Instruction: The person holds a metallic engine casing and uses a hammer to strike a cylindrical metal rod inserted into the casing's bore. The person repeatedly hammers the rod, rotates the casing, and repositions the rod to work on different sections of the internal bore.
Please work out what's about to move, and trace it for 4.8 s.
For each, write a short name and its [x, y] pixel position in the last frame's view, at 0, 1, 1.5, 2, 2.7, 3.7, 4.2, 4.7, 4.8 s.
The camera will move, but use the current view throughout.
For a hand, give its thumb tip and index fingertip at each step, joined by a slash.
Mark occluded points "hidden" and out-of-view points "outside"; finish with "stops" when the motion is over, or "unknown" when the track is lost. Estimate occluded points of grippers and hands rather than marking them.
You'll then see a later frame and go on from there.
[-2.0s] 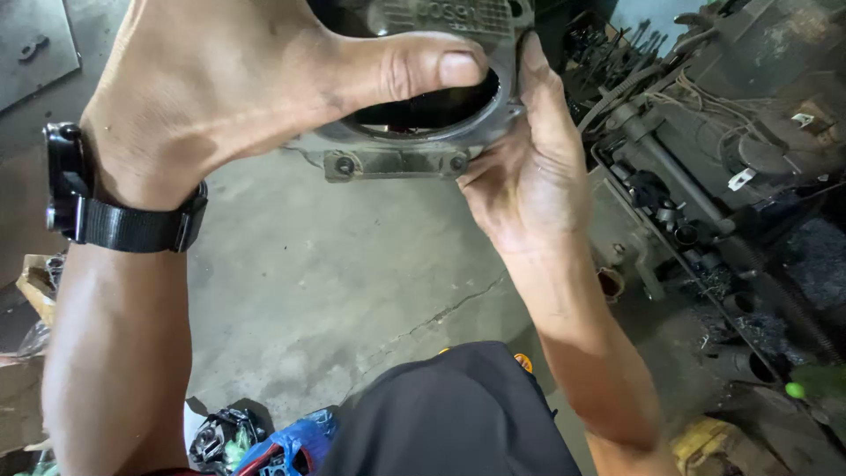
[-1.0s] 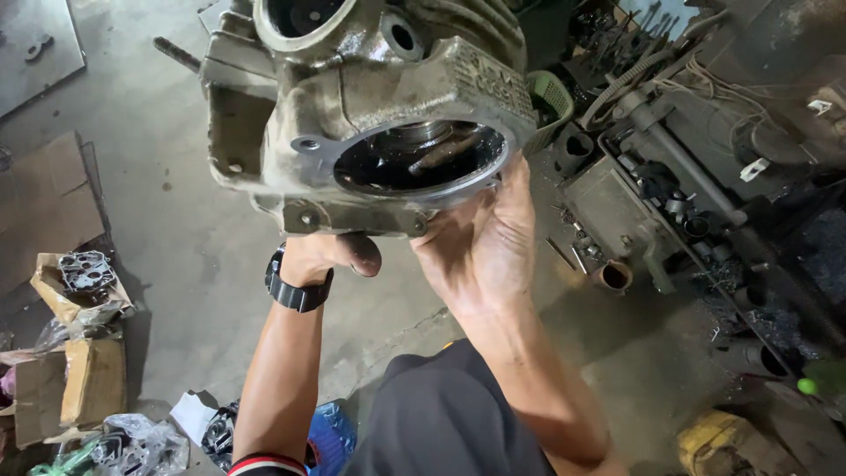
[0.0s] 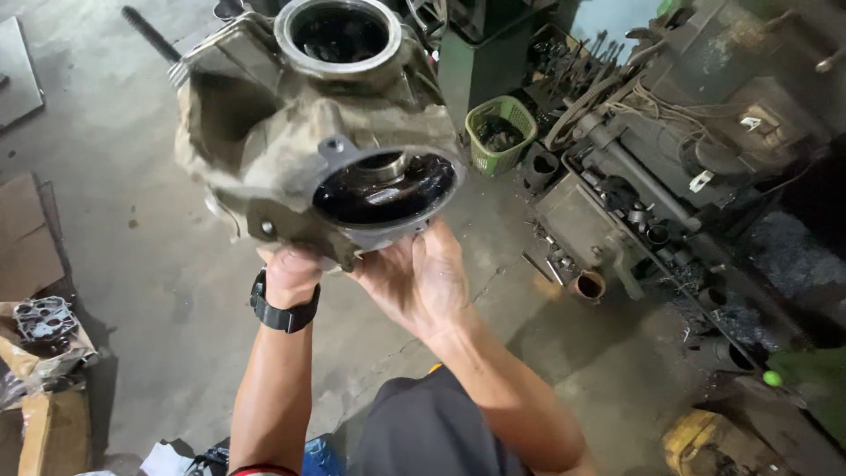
metal engine casing: [324, 132] hidden hidden [291, 216] [243, 174] [231, 56] [285, 124] [268, 96] [272, 99]
small metal wrench: hidden hidden hidden hidden [375, 139] [318, 85] [309, 76] [302, 69] [296, 76]
right hand: [429, 192]/[367, 185] [743, 160]/[757, 154] [767, 101]/[774, 74] unknown

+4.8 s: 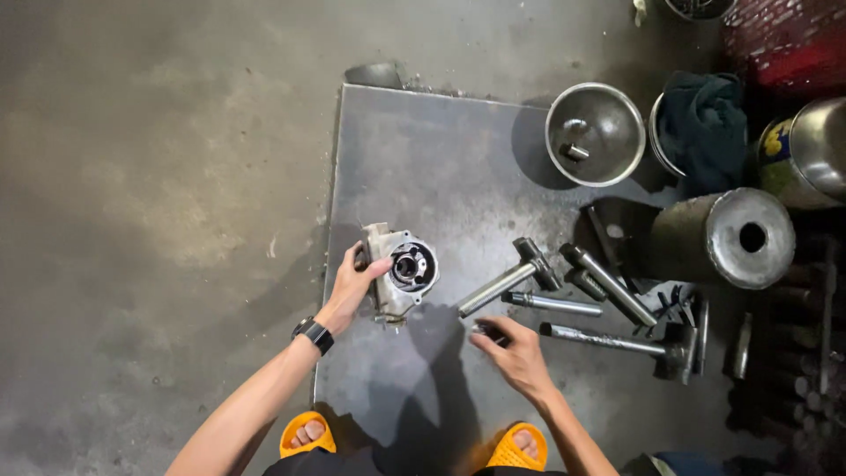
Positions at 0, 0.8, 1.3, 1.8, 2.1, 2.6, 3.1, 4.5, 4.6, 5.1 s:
metal engine casing: [402, 271] [396, 251] [404, 254] [406, 256] [403, 254] [401, 251] [403, 253] [413, 245] stops
small metal wrench: [489, 332] [435, 288] [431, 291] [432, 284] [432, 285] [424, 294] [426, 298] hidden hidden hidden
left hand: [386, 262]/[363, 241] [373, 238]/[380, 249] [384, 241]/[382, 236] [385, 242]/[382, 238] [382, 242]/[379, 236] [380, 238]/[377, 232] [383, 242]/[378, 235] [379, 264]/[381, 250] [381, 265]/[386, 255] [381, 266]/[387, 255]
right hand: [475, 337]/[479, 323] [446, 291]/[441, 288] [435, 280]/[430, 279] [432, 283]/[434, 279] [429, 282]/[430, 278] [425, 284]/[424, 271] [432, 277]/[426, 282] [441, 292]/[437, 274] [439, 290]/[437, 278] [434, 288]/[436, 278]

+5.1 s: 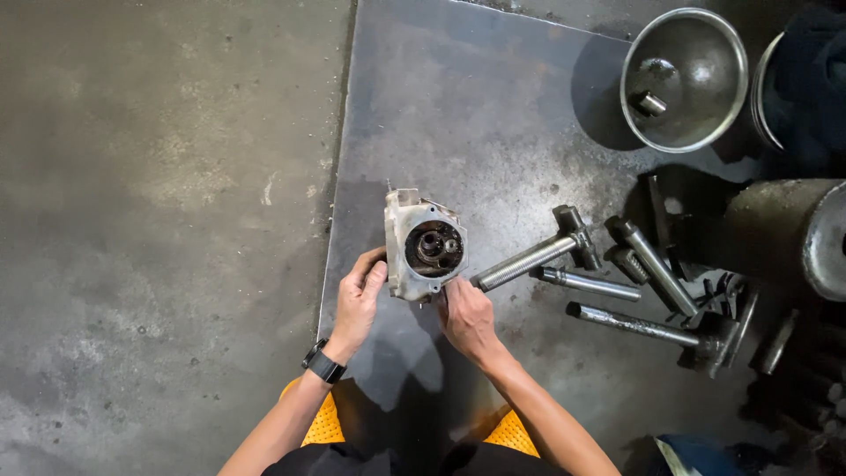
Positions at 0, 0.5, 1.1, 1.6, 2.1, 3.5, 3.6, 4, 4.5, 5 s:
metal engine casing: [424, 247] [420, 249] [417, 247] [391, 248] [412, 253] [412, 280] stops
small metal wrench: hidden hidden [498, 256] [456, 267] [481, 217] hidden hidden hidden hidden hidden
left hand: [383, 265]/[391, 251] [379, 269]/[386, 253] [379, 268]/[367, 230] [386, 267]/[385, 237] [399, 272]/[389, 216] [411, 347]/[407, 335] [411, 344]/[410, 328] [410, 343]/[406, 334] [410, 340]/[404, 337] [405, 332]/[392, 330]
right hand: [439, 296]/[444, 285] [438, 295]/[440, 283] [495, 254]/[494, 243] [448, 267]/[444, 248] [482, 220]/[468, 199] [461, 305]/[457, 312] [460, 305]/[458, 313] [465, 297]/[461, 307] stops

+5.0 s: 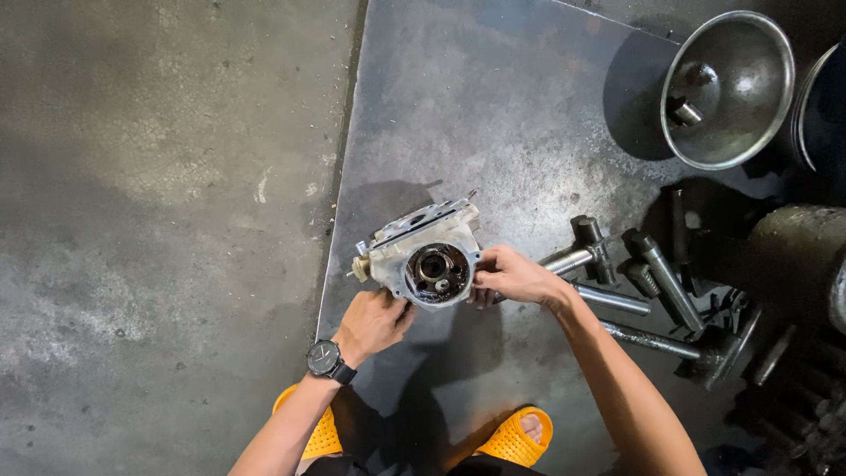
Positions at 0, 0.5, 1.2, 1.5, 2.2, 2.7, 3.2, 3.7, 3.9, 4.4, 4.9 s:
metal engine casing: [424, 257] [425, 255] [424, 252] [425, 251] [428, 248] [459, 257] [497, 263] [455, 277] [459, 273] [418, 214] [430, 219]
small metal wrench: hidden hidden hidden hidden hidden hidden [570, 248] [466, 330] [461, 331] hidden hidden
left hand: [413, 311]/[400, 308] [411, 305]/[399, 302] [408, 304]/[400, 299] [407, 301]/[402, 290] [415, 299]/[409, 291] [414, 242]/[402, 213] [428, 303]/[416, 278] [449, 232]/[421, 188] [453, 221]/[443, 188] [411, 159]/[401, 133] [463, 200]/[471, 151]
right hand: [474, 278]/[470, 289] [476, 275]/[471, 284] [475, 281]/[469, 288] [474, 278]/[464, 282] [468, 276]/[462, 287] [504, 275]/[495, 255] [558, 244]/[562, 220] [434, 363]/[470, 314] [433, 364]/[460, 313] [469, 292]/[475, 254] [585, 229]/[593, 224]

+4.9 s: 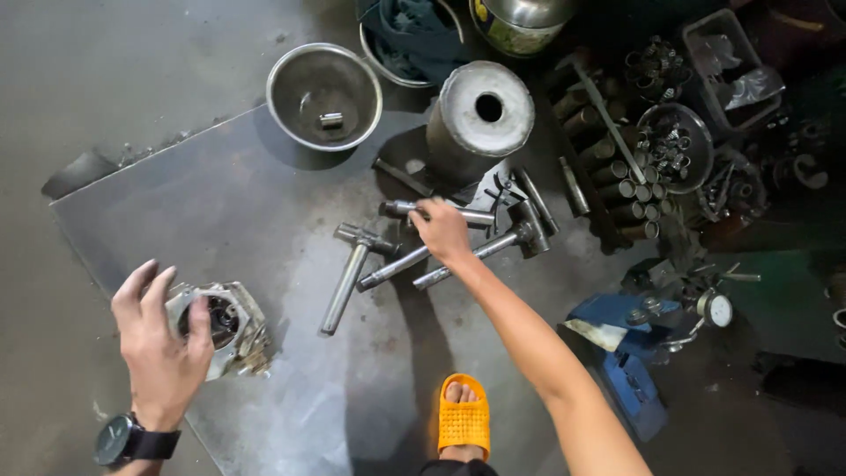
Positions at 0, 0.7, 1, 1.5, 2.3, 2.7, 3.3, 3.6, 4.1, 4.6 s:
metal engine casing: [218, 331] [218, 331] [218, 331] [218, 331] [315, 280] [316, 285] [316, 280] [310, 281] [317, 283] [317, 281]
steel hammer with cylindrical head: [353, 268] [353, 268] [353, 268] [443, 220] [407, 255] [340, 283] [306, 305] [318, 285] [334, 298] [314, 290]
dark steel punch rod: [402, 177] [344, 268] [249, 275] [249, 241] [332, 285] [336, 285] [329, 286] [321, 284] [326, 293] [318, 286]
left hand: [198, 297]/[166, 270] [347, 285]/[327, 248] [258, 272]/[264, 288] [269, 241]/[254, 218] [329, 299]/[315, 272] [331, 299]/[320, 271] [333, 299]/[325, 277] [319, 297]/[313, 268] [321, 304]/[321, 276] [322, 293]/[317, 271]
right hand: [412, 214]/[418, 205] [359, 245]/[353, 235] [454, 194]/[458, 183] [447, 210]/[476, 188] [452, 282]/[451, 275] [391, 309]/[376, 270] [370, 322]/[328, 276] [364, 316]/[343, 272] [371, 322]/[358, 282] [352, 315]/[324, 268]

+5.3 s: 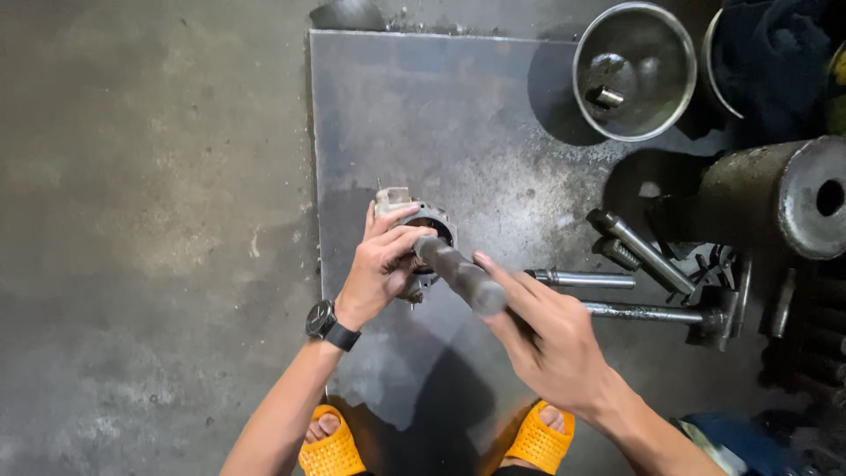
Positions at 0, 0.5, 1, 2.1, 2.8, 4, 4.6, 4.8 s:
metal engine casing: [415, 241] [415, 243] [399, 228] [383, 266] hidden [385, 454] [406, 236] [403, 234]
steel hammer with cylindrical head: [467, 280] [517, 219] [505, 181] [536, 212] stops
dark steel punch rod: [423, 249] [420, 237] [443, 312] [444, 340] stops
left hand: [419, 257]/[433, 235] [424, 250]/[422, 224] [446, 327]/[443, 311] unknown
right hand: [490, 314]/[480, 254] [511, 265]/[509, 265] [514, 204]/[508, 172] unknown

